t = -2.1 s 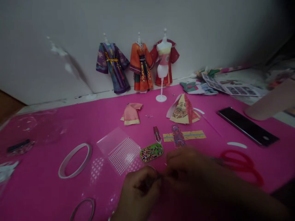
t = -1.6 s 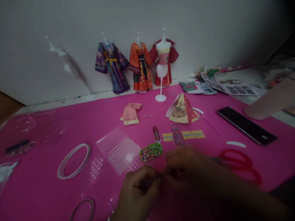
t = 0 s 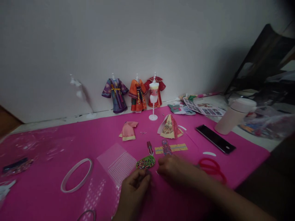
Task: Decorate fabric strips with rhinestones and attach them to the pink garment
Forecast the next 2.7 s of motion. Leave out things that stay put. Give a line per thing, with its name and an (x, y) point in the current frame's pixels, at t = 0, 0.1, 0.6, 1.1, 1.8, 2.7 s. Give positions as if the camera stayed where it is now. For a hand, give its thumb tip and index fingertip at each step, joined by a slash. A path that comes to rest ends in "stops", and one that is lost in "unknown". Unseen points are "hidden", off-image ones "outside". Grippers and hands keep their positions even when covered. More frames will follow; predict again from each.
maroon pointed fabric strip: (148, 179) (149, 179) (150, 179) (152, 181) (171, 185) (165, 198)
small white tape backing scrap: (157, 173) (158, 173) hidden hidden hidden (169, 175)
left hand: (150, 175)/(147, 183) (150, 174)/(147, 183) (153, 175)/(147, 184) (155, 175)/(149, 184) (180, 181)/(171, 184) (172, 177)/(165, 167)
right hand: (165, 171)/(165, 179) (166, 174)/(165, 180) (167, 184)/(157, 182) (179, 171)/(167, 160) (180, 150)/(176, 151) (185, 181)/(170, 178)

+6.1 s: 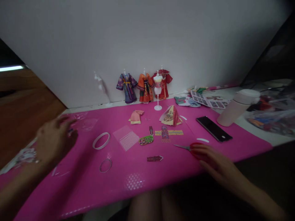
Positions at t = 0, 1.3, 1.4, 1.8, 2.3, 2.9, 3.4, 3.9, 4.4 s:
red-handled scissors: (193, 149) (190, 148) (189, 148) (188, 149) (188, 149) (187, 148) stops
right hand: (200, 162)/(193, 153) (195, 155)/(189, 151) (195, 156)/(190, 151) (194, 156)/(189, 151) (193, 155)/(189, 151) (192, 154)/(188, 151) stops

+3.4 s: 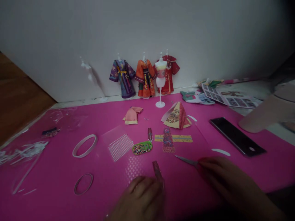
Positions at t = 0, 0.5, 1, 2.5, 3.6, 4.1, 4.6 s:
maroon pointed fabric strip: (158, 173) (150, 175) hidden (155, 172) stops
red-handled scissors: (199, 165) (197, 165) (197, 164) (192, 167) (190, 164) (190, 164) (193, 168)
green oval tray of colorful rhinestones: (142, 147) (142, 147) (142, 147) (142, 151) (143, 151) (145, 155) (146, 155)
left hand: (165, 208)/(168, 193) (142, 200)/(149, 203) (155, 185)/(163, 181) (141, 158)/(143, 146) (140, 157)/(140, 146) (142, 161)/(143, 148) (143, 161)/(145, 149)
right hand: (206, 174)/(199, 167) (204, 174)/(197, 166) (203, 173)/(197, 166) (208, 180)/(199, 166) (200, 175)/(189, 164) (199, 177)/(189, 165) (201, 180)/(190, 165)

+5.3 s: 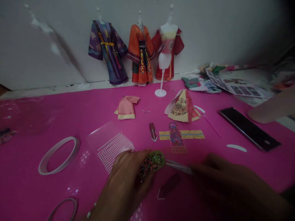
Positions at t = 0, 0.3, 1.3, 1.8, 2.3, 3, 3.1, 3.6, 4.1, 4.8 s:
red-handled scissors: (194, 172) (194, 174) (192, 172) (192, 172) (191, 171) (185, 168) (185, 168) (184, 168) (184, 167) (195, 180)
right hand: (208, 185)/(189, 171) (206, 182)/(189, 174) (202, 181)/(188, 173) (202, 180)/(188, 170) (204, 181)/(188, 171) (201, 174)/(183, 172) (200, 173)/(183, 172) (195, 171)/(183, 171) (194, 171)/(181, 172) (212, 186)/(193, 177)

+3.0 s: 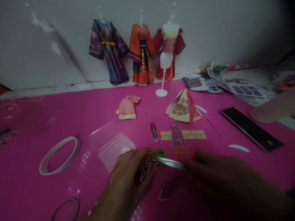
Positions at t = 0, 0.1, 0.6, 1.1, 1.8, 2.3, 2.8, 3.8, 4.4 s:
red-handled scissors: (187, 168) (187, 168) (186, 168) (186, 167) (198, 180) (205, 193) (201, 192) stops
left hand: (150, 168)/(149, 151) (150, 169)/(149, 151) (150, 169)/(151, 152) (150, 169)/(149, 151) (150, 168)/(152, 154) (156, 181)/(163, 181) (168, 201)/(170, 207) (166, 197)/(173, 202) (164, 199)/(175, 203)
right hand: (203, 175)/(185, 172) (203, 173)/(185, 172) (198, 171)/(185, 171) (197, 171)/(184, 172) (214, 187)/(196, 178) (228, 207)/(202, 191) (227, 206)/(203, 195) (223, 203)/(201, 194) (226, 203)/(203, 195)

